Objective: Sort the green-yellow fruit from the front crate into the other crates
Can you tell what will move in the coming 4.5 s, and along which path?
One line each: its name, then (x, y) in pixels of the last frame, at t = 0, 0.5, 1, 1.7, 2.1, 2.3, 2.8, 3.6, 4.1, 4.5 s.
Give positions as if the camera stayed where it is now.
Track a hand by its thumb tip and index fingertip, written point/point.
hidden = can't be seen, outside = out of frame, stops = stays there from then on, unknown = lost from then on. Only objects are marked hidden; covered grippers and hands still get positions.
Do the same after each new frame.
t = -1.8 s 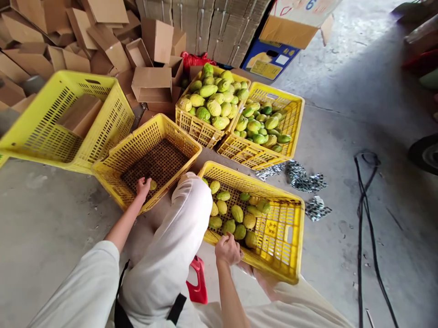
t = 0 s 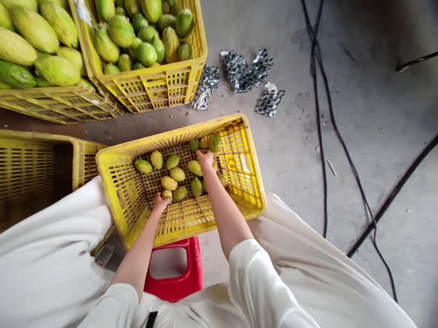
pale yellow oval fruit: (166, 194) (166, 195) (149, 187) (140, 297) (143, 277) (151, 252) (146, 239) (140, 214) (137, 201) (128, 204)
smooth green fruit: (194, 145) (198, 146) (190, 161) (242, 222) (257, 196) (264, 197) (277, 196) (288, 166) (292, 172) (290, 172)
left hand: (170, 197)/(165, 193) (172, 198)/(166, 195) (161, 180)/(159, 181) (171, 237)/(152, 185) (164, 215)/(148, 169) (158, 202)/(150, 164) (143, 189)/(138, 160) (138, 166)/(131, 156) (135, 157)/(134, 158) (138, 157)/(133, 163)
right hand: (197, 152)/(198, 151) (193, 146)/(202, 149) (186, 159)/(196, 155) (241, 241)/(246, 194) (258, 203)/(253, 175) (268, 210)/(262, 175) (298, 203)/(271, 177) (305, 159)/(276, 153) (312, 167)/(281, 152) (303, 170)/(276, 156)

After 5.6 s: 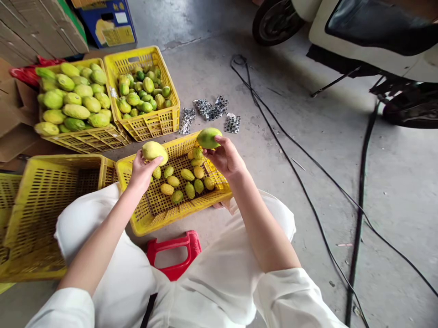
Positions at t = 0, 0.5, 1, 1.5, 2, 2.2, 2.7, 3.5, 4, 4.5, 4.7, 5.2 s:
pale yellow oval fruit: (155, 153) (160, 155) (159, 155) (157, 157) (161, 160) (162, 159) (161, 168) (166, 162) (164, 159) (162, 158) stops
smooth green fruit: (209, 138) (210, 139) (208, 139) (201, 144) (201, 144) (202, 143) (199, 141) (200, 139) (195, 145) (194, 146) (195, 145) (199, 144)
left hand: (164, 156)/(149, 151) (159, 155)/(152, 154) (154, 151)/(150, 154) (153, 150)/(155, 153) (158, 154)/(156, 154) (159, 151)/(155, 156) (161, 154)/(160, 154) (163, 154)/(159, 155) (159, 151)/(158, 152) (156, 152)/(156, 153) (152, 148)/(156, 153) (155, 152)/(154, 153)
right hand: (210, 134)/(212, 136) (214, 128)/(211, 134) (210, 130)/(208, 135) (198, 141)/(203, 143) (198, 142)/(202, 141) (199, 142)/(202, 140) (197, 142)/(203, 138) (199, 138)/(203, 138) (193, 144)/(199, 142) (193, 144)/(197, 139) (193, 142)/(199, 142) (195, 140)/(200, 139)

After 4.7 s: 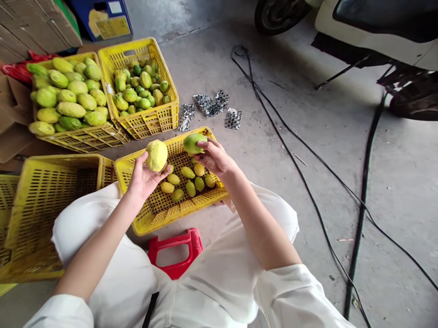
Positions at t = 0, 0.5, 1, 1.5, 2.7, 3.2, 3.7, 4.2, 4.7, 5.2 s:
pale yellow oval fruit: (157, 155) (159, 156) (158, 157) (158, 155) (135, 160) (125, 159) (49, 224) (109, 222) (89, 198) hidden
smooth green fruit: (195, 143) (199, 142) (195, 143) (197, 142) (162, 116) hidden hidden hidden hidden hidden
left hand: (149, 147)/(154, 152) (153, 152)/(152, 152) (153, 153)/(151, 153) (154, 154)/(152, 153) (128, 156)/(125, 157) (106, 159)/(103, 161) (57, 220)/(36, 229) (110, 222)/(102, 222) (37, 173)/(48, 160) (159, 176)/(155, 173)
right hand: (193, 140)/(199, 140) (195, 139)/(200, 137) (193, 139)/(197, 138) (195, 144)/(196, 134) (156, 109)/(164, 110) (162, 184)/(167, 185) (169, 204)/(172, 199) (173, 204)/(177, 199) (171, 206)/(171, 201) (165, 217)/(165, 215)

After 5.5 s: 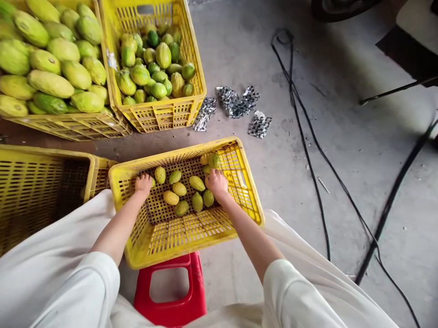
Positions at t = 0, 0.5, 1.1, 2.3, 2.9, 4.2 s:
bumpy ridged green-yellow fruit: (149, 180) (151, 183) (153, 187) (160, 178) (174, 206) (191, 188)
large yellow-green fruit: (214, 160) (220, 161) (212, 170) (198, 174) (240, 194) (232, 170)
left hand: (149, 190)/(152, 181) (148, 180)/(154, 178) (157, 196)/(151, 186) (166, 176)/(163, 167) (193, 218)/(163, 182) (183, 192)/(178, 172)
right hand: (208, 178)/(207, 174) (215, 155)/(213, 162) (196, 181)/(195, 180) (194, 186)/(199, 168) (260, 219)/(241, 186) (244, 192)/(240, 163)

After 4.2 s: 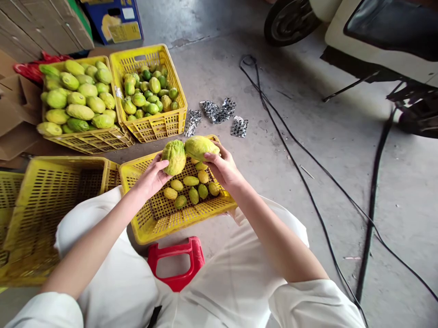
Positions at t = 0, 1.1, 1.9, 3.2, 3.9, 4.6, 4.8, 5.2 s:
left hand: (169, 160)/(168, 154) (165, 153)/(163, 154) (170, 158)/(169, 158) (172, 159)/(168, 159) (170, 157)/(169, 155) (169, 157)/(167, 158) (169, 157)/(165, 157) (174, 159)/(166, 160)
right hand: (200, 152)/(205, 143) (206, 145)/(207, 148) (196, 150)/(200, 151) (201, 147)/(204, 144) (195, 152)/(199, 145) (207, 140)/(209, 141) (207, 140)/(208, 140) (199, 141)/(203, 143)

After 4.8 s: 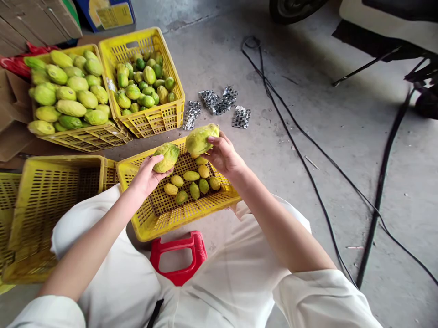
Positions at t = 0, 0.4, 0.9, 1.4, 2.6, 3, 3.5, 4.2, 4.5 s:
bumpy ridged green-yellow fruit: (166, 158) (168, 159) (169, 159) (167, 157) (173, 162) (171, 163) (170, 159) (169, 157) (167, 155)
large yellow-green fruit: (202, 140) (194, 144) (190, 152) (188, 150) (201, 138) (195, 142) (189, 147) stops
left hand: (165, 155)/(161, 154) (170, 156)/(162, 157) (168, 157)/(162, 157) (165, 152)/(164, 153) (172, 163)/(169, 155) (170, 162)/(167, 155) (168, 157)/(165, 154) (168, 156)/(163, 157) (166, 154)/(161, 154)
right hand: (204, 135)/(207, 134) (195, 136)/(201, 138) (187, 145)/(192, 146) (183, 159)/(190, 143) (204, 131)/(203, 128) (194, 139)/(200, 133) (186, 152)/(195, 138) (188, 155)/(193, 140) (189, 153)/(196, 141)

